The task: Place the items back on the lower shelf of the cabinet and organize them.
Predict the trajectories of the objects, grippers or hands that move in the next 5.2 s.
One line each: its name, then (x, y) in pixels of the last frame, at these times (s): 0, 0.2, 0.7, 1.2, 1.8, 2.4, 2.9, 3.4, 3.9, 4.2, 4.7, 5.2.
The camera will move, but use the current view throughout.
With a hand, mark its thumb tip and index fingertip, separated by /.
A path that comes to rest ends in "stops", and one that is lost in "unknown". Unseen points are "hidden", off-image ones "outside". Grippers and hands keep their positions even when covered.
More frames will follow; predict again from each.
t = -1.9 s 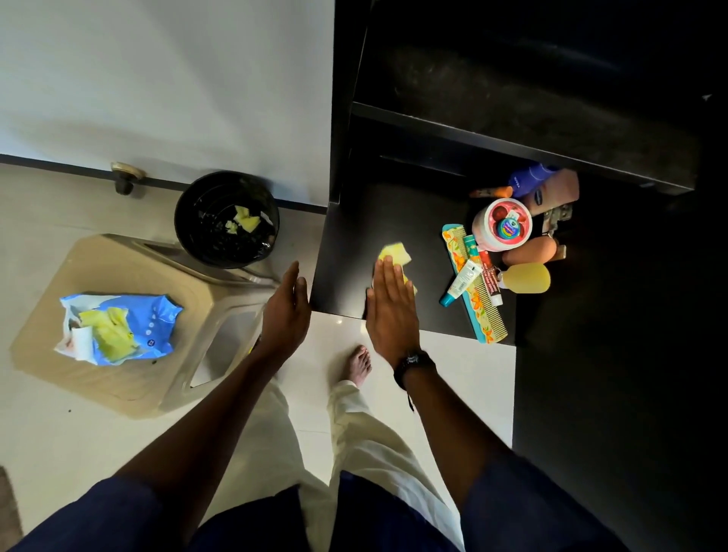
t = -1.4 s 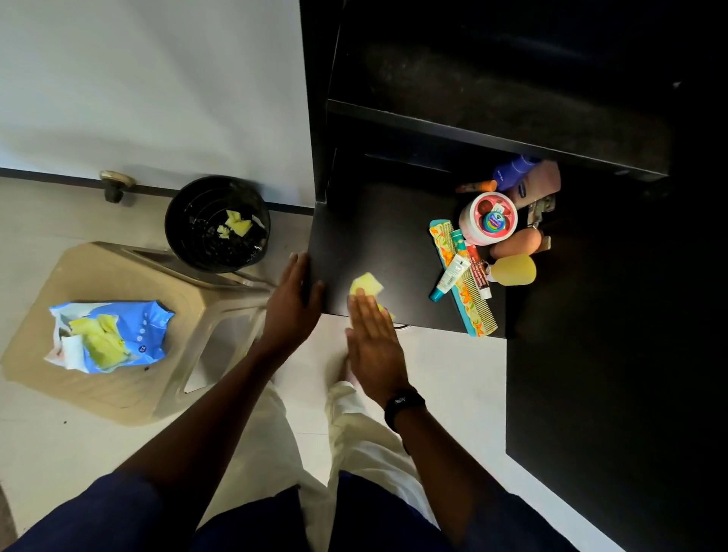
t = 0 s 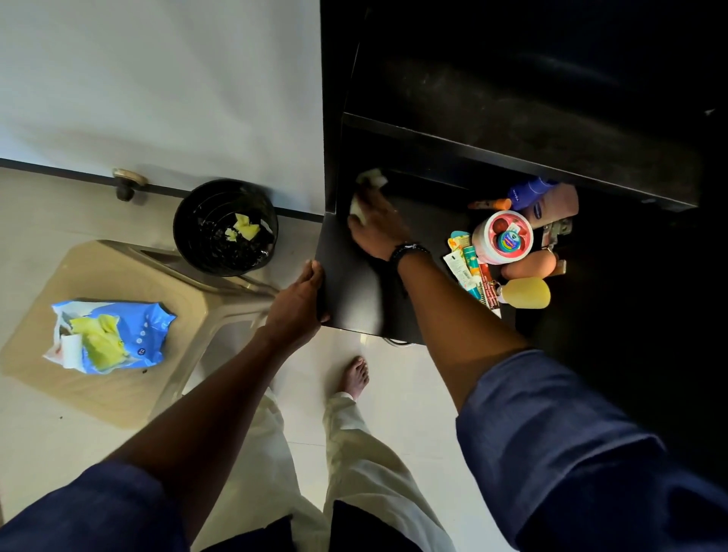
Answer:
yellow wet wipe: (369, 187) (412, 187) (373, 205) (351, 226) (371, 236) (448, 314) (461, 325) (445, 244) (382, 184) (428, 194) (329, 264) (401, 267)
small white tube with teal cap: (462, 273) (462, 273) (462, 273) (462, 273) (462, 273) (462, 273) (462, 273) (462, 269) (439, 264) stops
left hand: (325, 319)/(317, 261) (320, 311)/(318, 259) (313, 302)/(316, 259) (305, 290)/(303, 267) (284, 309)/(280, 286) (332, 307)/(320, 271) (327, 303)/(314, 275) (323, 312)/(317, 276) (319, 309)/(318, 272) (321, 305)/(319, 271) (302, 286)/(316, 287) (305, 291)/(312, 309)
right hand: (365, 213)/(373, 186) (394, 207)/(411, 182) (364, 243)/(367, 204) (334, 266)/(338, 240) (329, 261)/(357, 232) (417, 336)/(436, 313) (430, 369)/(446, 334) (407, 255)/(433, 239) (365, 217)/(372, 196) (412, 226)/(420, 206) (318, 311)/(315, 278) (369, 302)/(374, 269)

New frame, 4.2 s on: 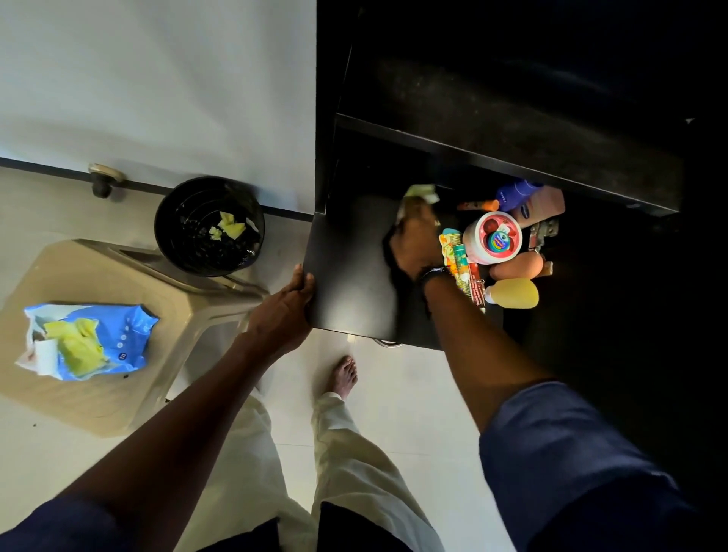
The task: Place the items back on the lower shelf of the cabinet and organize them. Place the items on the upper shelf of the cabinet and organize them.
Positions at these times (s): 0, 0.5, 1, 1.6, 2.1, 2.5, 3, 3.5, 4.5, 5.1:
yellow wet wipe: (419, 196) (321, 262) (393, 259) (404, 280) (305, 282) (255, 285) (233, 268) (226, 230) (231, 226) (231, 226)
left hand: (311, 307)/(309, 272) (292, 288)/(306, 289) (295, 294)/(302, 311) (291, 291)/(301, 316) (271, 303)/(290, 299) (189, 301)/(191, 285) (151, 252)/(160, 247) (130, 255)/(131, 239) (311, 278)/(312, 233) (507, 234)/(513, 198)
right hand: (402, 227)/(410, 207) (308, 313)/(305, 279) (360, 303)/(365, 270) (383, 323)/(382, 293) (313, 324)/(293, 301) (223, 286)/(217, 272) (168, 241)/(164, 238) (180, 219)/(199, 199) (331, 270)/(364, 224) (525, 243)/(563, 216)

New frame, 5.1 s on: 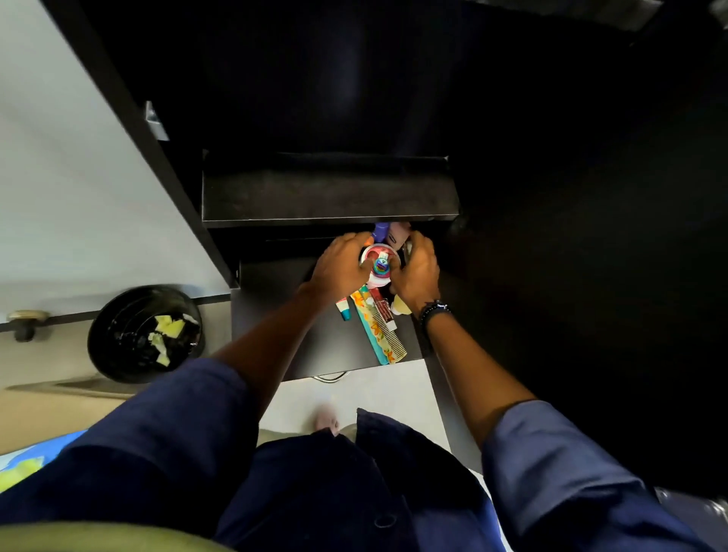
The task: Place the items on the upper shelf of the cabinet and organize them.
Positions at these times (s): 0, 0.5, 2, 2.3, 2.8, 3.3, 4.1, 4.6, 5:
left hand: (372, 260)/(368, 233) (382, 238)/(380, 227) unknown
right hand: (388, 262)/(407, 235) (401, 234)/(399, 228) unknown

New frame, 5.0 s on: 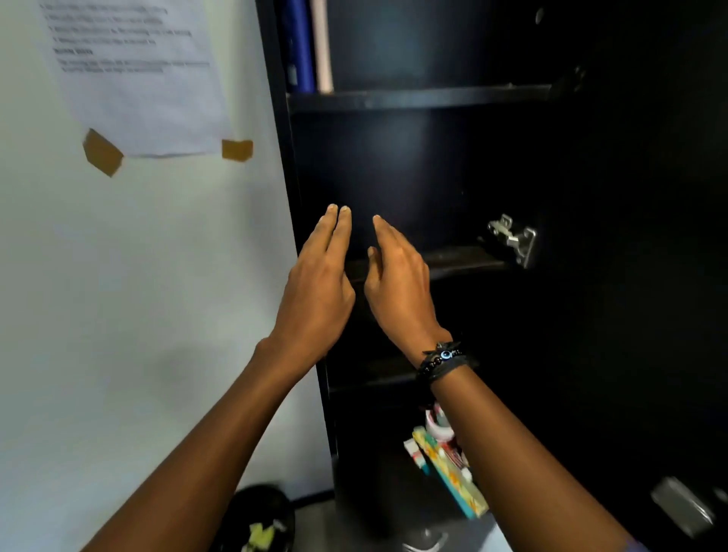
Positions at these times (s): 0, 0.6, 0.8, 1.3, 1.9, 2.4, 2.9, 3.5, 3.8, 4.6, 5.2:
pair of combs, teal and floral yellow: (450, 473) (450, 473) (450, 473) (438, 421) (438, 422) (434, 416) (417, 428) (410, 404) (410, 360) (407, 247) (413, 251)
left hand: (334, 260)/(342, 203) (400, 445)/(393, 405) (412, 459)/(400, 421) (431, 460)/(413, 451) (421, 475)/(401, 464) (420, 466)/(405, 468) (398, 446)/(397, 447) (372, 415)/(354, 408) (370, 366)/(354, 359) (383, 248)/(357, 252) (388, 246)/(360, 238)
right hand: (374, 251)/(377, 216) (424, 439)/(432, 412) (442, 466)/(452, 439) (440, 481)/(454, 468) (450, 478)/(451, 467) (444, 461)/(444, 450) (434, 455)/(429, 448) (451, 415)/(454, 408) (465, 366)/(463, 357) (451, 233)/(458, 237) (450, 232)/(460, 233)

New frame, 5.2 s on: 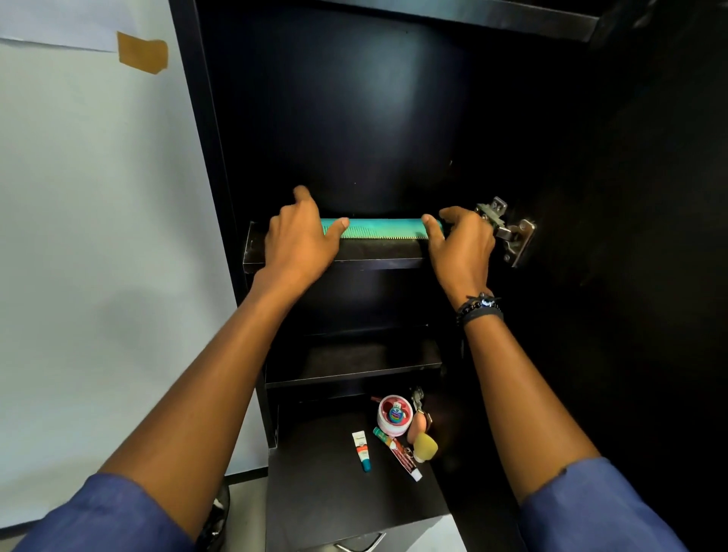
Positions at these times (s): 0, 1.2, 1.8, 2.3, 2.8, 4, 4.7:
yellow squeeze bottle: (424, 447) (422, 445) (401, 441) (368, 438) (360, 419) (325, 322) (327, 322)
salmon pink squeeze bottle: (417, 426) (417, 426) (417, 426) (415, 428) (403, 424) (344, 326) (344, 326)
left hand: (347, 220)/(313, 205) (379, 459)/(368, 421) (402, 452)/(397, 423) (377, 442)/(360, 426) (363, 430)/(356, 418) (324, 336)/(315, 311) (329, 334)/(321, 323)
right hand: (429, 210)/(441, 212) (416, 449)/(433, 424) (410, 437)/(409, 428) (414, 428)/(422, 414) (402, 416)/(412, 415) (344, 309)/(350, 319) (343, 315)/(351, 323)

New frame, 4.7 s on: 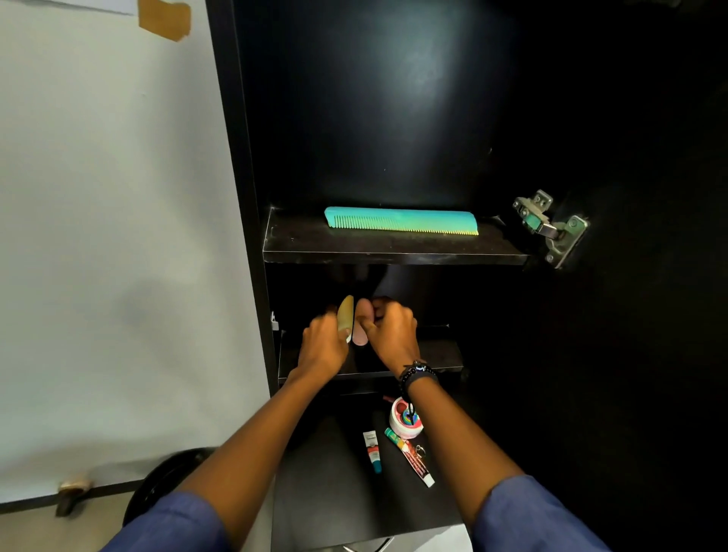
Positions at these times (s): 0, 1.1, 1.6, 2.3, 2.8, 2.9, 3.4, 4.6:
round white cream jar with red label: (406, 418) (403, 413) (387, 418) (343, 399) (319, 354) (319, 349) (316, 334) (316, 334)
small rainbow-lidded blue tub: (409, 417) (406, 417) (392, 421) (374, 405) (344, 371) (345, 365) (362, 360) (307, 230)
left hand: (347, 330)/(339, 318) (350, 400)/(341, 364) (362, 419)/(345, 390) (334, 390)/(324, 403) (313, 357)/(313, 364) (311, 357)/(319, 362) (303, 361)/(303, 354) (300, 318)/(293, 297)
right hand: (363, 310)/(370, 320) (393, 431)/(413, 399) (373, 438)/(394, 400) (339, 430)/(352, 379) (313, 385)/(333, 348) (315, 379)/(335, 347) (356, 361)/(353, 355) (323, 253)/(330, 236)

